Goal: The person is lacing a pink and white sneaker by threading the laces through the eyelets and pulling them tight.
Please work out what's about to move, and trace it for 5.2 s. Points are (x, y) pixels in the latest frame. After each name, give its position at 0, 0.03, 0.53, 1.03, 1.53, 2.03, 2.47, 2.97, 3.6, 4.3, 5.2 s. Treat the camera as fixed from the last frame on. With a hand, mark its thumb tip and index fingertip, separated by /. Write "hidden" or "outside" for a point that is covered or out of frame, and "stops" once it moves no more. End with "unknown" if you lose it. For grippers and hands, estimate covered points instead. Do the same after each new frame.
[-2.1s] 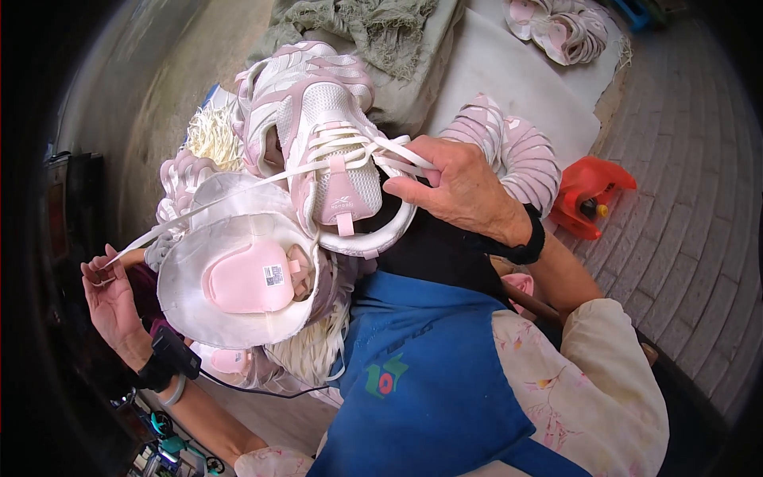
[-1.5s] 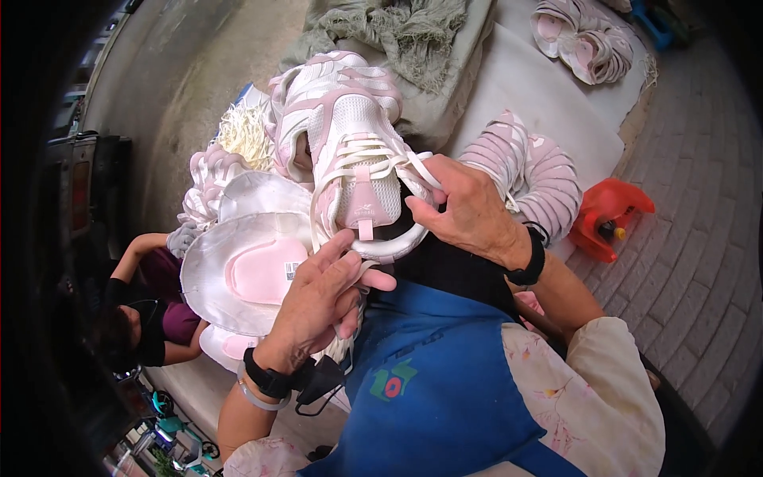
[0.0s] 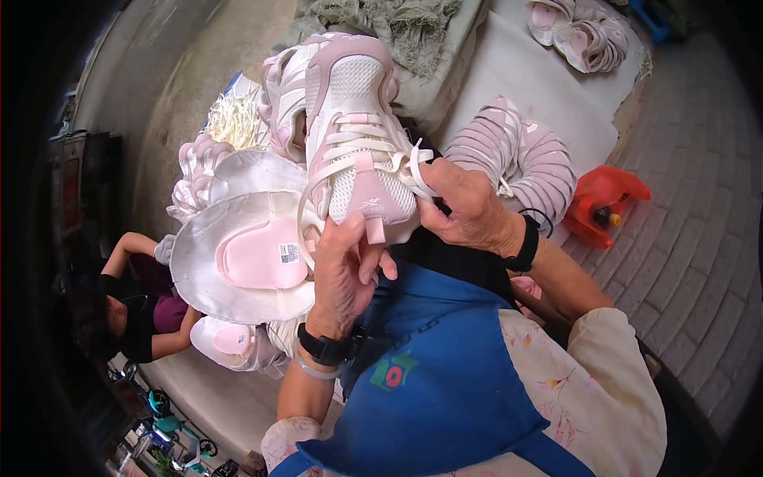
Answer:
pink and white sneaker upper: (356, 145) (355, 148) (365, 136) (385, 135) (377, 133) (381, 136) (377, 129) (376, 129) (373, 126) (363, 127) (373, 120)
white shoelace: (360, 145) (359, 148) (369, 150) (391, 153) (389, 155) (384, 153) (391, 151) (382, 139) (375, 133) (363, 138) (370, 126)
left hand: (353, 216)/(372, 203) (346, 214)/(370, 204) (340, 206)/(372, 210) (357, 208)/(386, 217) (347, 205)/(384, 214) (352, 199)/(382, 208) (348, 206)/(378, 225) (316, 192)/(305, 163) (306, 149)/(300, 162) (294, 146)/(283, 169) (177, 103)/(203, 98)
right hand: (428, 196)/(416, 173) (426, 196)/(414, 174) (435, 204)/(437, 182) (575, 390)/(551, 371) (433, 328)/(442, 314) (407, 297)/(406, 281) (457, 214)/(460, 186) (425, 224)/(461, 205) (405, 197)/(433, 184) (419, 192)/(444, 186) (358, 206)/(371, 192)

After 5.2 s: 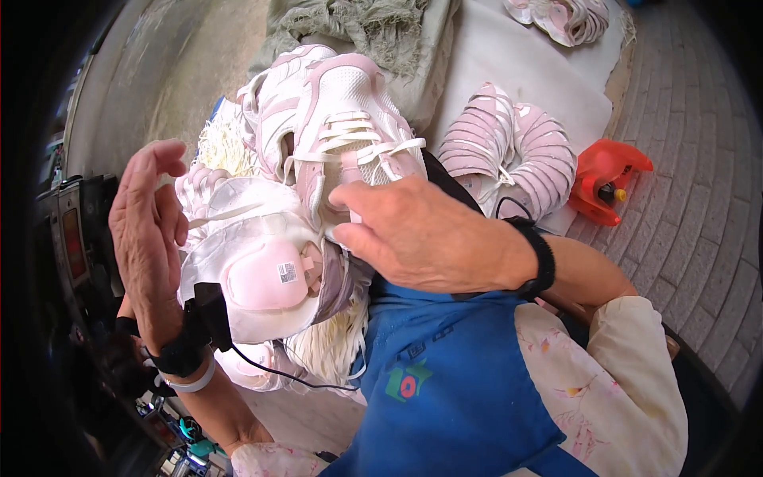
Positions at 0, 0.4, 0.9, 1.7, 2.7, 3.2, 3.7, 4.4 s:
pink and white sneaker upper: (354, 137) (350, 141) (365, 137) (368, 139) (368, 138) (300, 136) (313, 126) (341, 143)
white shoelace: (353, 143) (354, 140) (366, 146) (368, 145) (366, 143) (292, 139) (316, 129) (281, 187)
left hand: (155, 156)/(181, 144) (236, 193)/(251, 168) (295, 200)/(294, 209) (304, 180)/(302, 179) (316, 169)/(308, 168) (259, 182)/(257, 181) (307, 211)/(280, 174) (281, 158)/(271, 132)
right hand: (352, 229)/(364, 211) (313, 196)/(338, 190) (325, 201)/(341, 197) (326, 205)/(347, 203) (325, 206)/(341, 193) (286, 208)/(291, 194) (308, 185)/(313, 184) (358, 197)/(346, 197)

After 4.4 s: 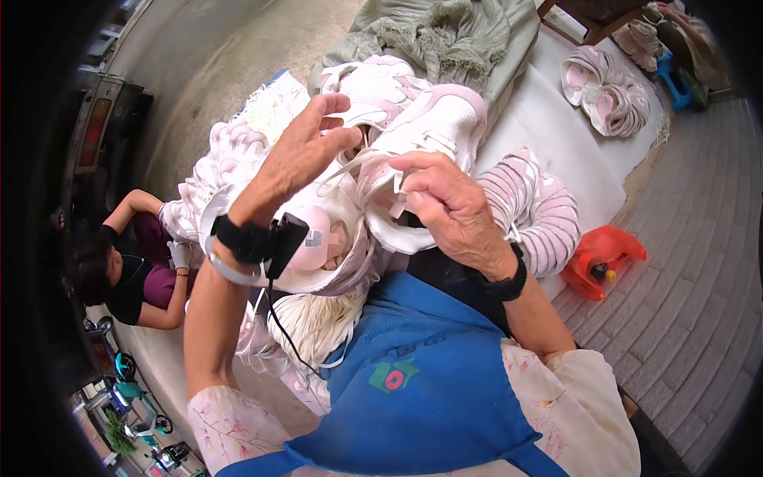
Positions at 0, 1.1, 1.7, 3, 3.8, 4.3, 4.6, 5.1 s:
pink and white sneaker upper: (423, 149) (346, 121) (331, 120) (329, 159) (329, 153) (359, 186) (361, 159) (321, 192)
white shoelace: (360, 162) (356, 128) (337, 130) (329, 178) (324, 166) (358, 211) (358, 162) (321, 195)
left hand: (360, 141)/(352, 117) (300, 125)/(314, 129) (285, 139)/(305, 140) (299, 180)/(318, 187) (282, 158)/(316, 161) (336, 193)/(352, 195) (324, 153)/(351, 157) (286, 210)/(318, 192)
right hand: (420, 196)/(410, 192) (473, 184)/(471, 211) (356, 181)/(349, 162) (308, 257)/(304, 249) (377, 191)/(390, 133) (418, 234)/(426, 168) (399, 204)/(420, 145) (363, 197)/(361, 152)

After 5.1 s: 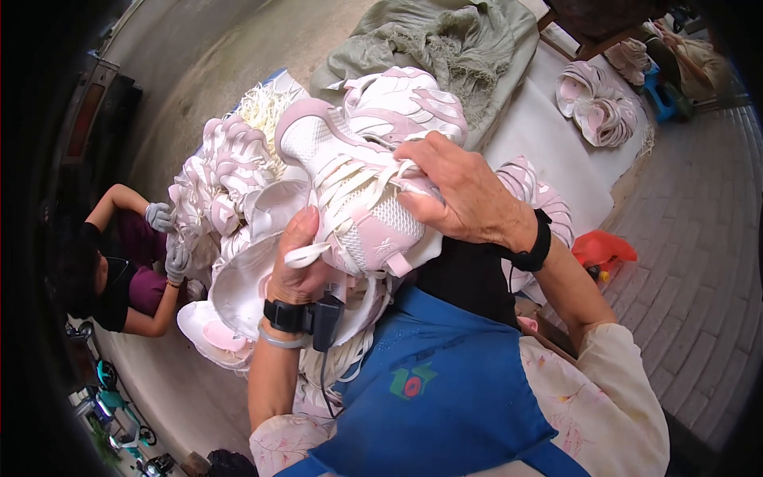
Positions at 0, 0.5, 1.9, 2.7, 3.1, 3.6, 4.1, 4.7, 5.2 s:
pink and white sneaker upper: (355, 191) (327, 202) (346, 174) (358, 158) (372, 149) (374, 150) (379, 150) (368, 149) (360, 144)
white shoelace: (355, 194) (330, 208) (348, 181) (356, 168) (369, 168) (371, 171) (377, 174) (373, 165) (375, 163)
left hand: (314, 209)/(343, 193) (287, 211)/(322, 197) (356, 243)/(388, 244) (326, 222)/(348, 193) (337, 218)/(354, 193) (349, 209)/(363, 183) (349, 210)/(363, 183) (356, 215)/(370, 190) (341, 203)/(354, 177)
right hand: (407, 198)/(404, 153) (382, 230)/(377, 195) (399, 222)/(402, 176) (402, 218)/(408, 167) (400, 209)/(395, 188) (420, 204)/(411, 188) (425, 211)/(433, 170) (433, 207)/(427, 165) (469, 210)/(470, 202)

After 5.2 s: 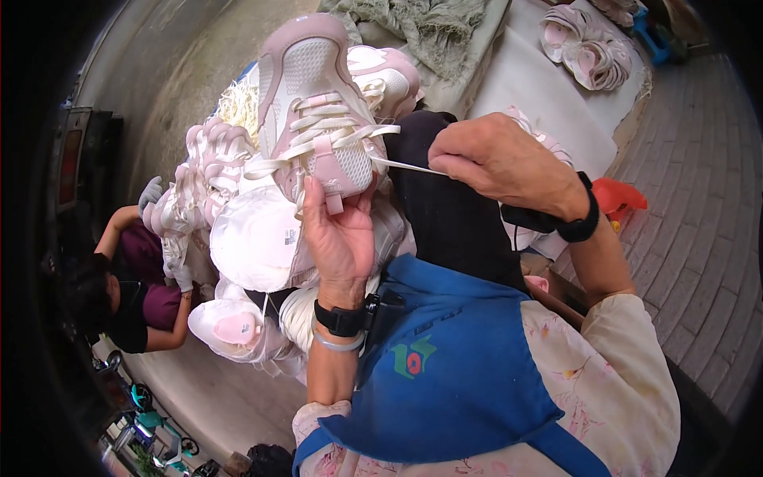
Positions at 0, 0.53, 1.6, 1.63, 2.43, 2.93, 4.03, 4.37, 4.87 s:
white shoelace: (330, 134) (337, 137) (325, 133) (323, 133) (329, 146) (327, 146) (327, 149) (331, 148) (322, 143)
left hand: (305, 181)/(318, 151) (304, 178)/(332, 148) (364, 197)/(353, 172) (365, 201)/(354, 176) (298, 211)/(330, 211) (306, 211)/(333, 198) (342, 226)/(374, 220) (294, 241)/(311, 225) (172, 244)/(194, 229)
right hand: (442, 166)/(443, 157) (376, 267)/(382, 267) (320, 233)/(298, 218) (321, 235)/(299, 219) (436, 151)/(407, 174) (420, 280)/(393, 276) (329, 184)/(316, 204) (361, 197)/(363, 192) (435, 162)/(416, 165)

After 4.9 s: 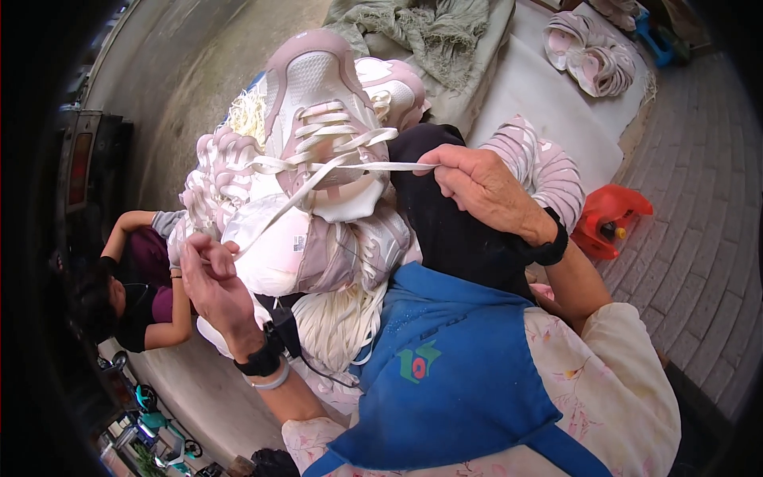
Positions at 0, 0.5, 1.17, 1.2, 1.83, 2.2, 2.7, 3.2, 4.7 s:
pink and white sneaker upper: (324, 126) (323, 127) (325, 121) (324, 121) (340, 124) (328, 126) (330, 120) (329, 114) (332, 123)
white shoelace: (330, 155) (333, 152) (330, 146) (329, 147) (346, 153) (336, 155) (340, 148) (320, 151) (347, 149)
left hand: (185, 247)/(207, 234) (337, 235)/(341, 213) (336, 177)/(339, 172) (335, 177)/(341, 174) (336, 196)/(339, 168) (315, 171)/(329, 154) (323, 178)/(330, 158) (346, 192)/(336, 166) (336, 166)/(338, 146)
right hand: (439, 173)/(421, 175) (404, 172)/(416, 154) (374, 181)/(383, 150) (373, 180)/(382, 149) (398, 192)/(398, 168) (436, 171)/(435, 184) (435, 153)/(432, 142) (346, 185)/(342, 172) (427, 175)/(433, 184)

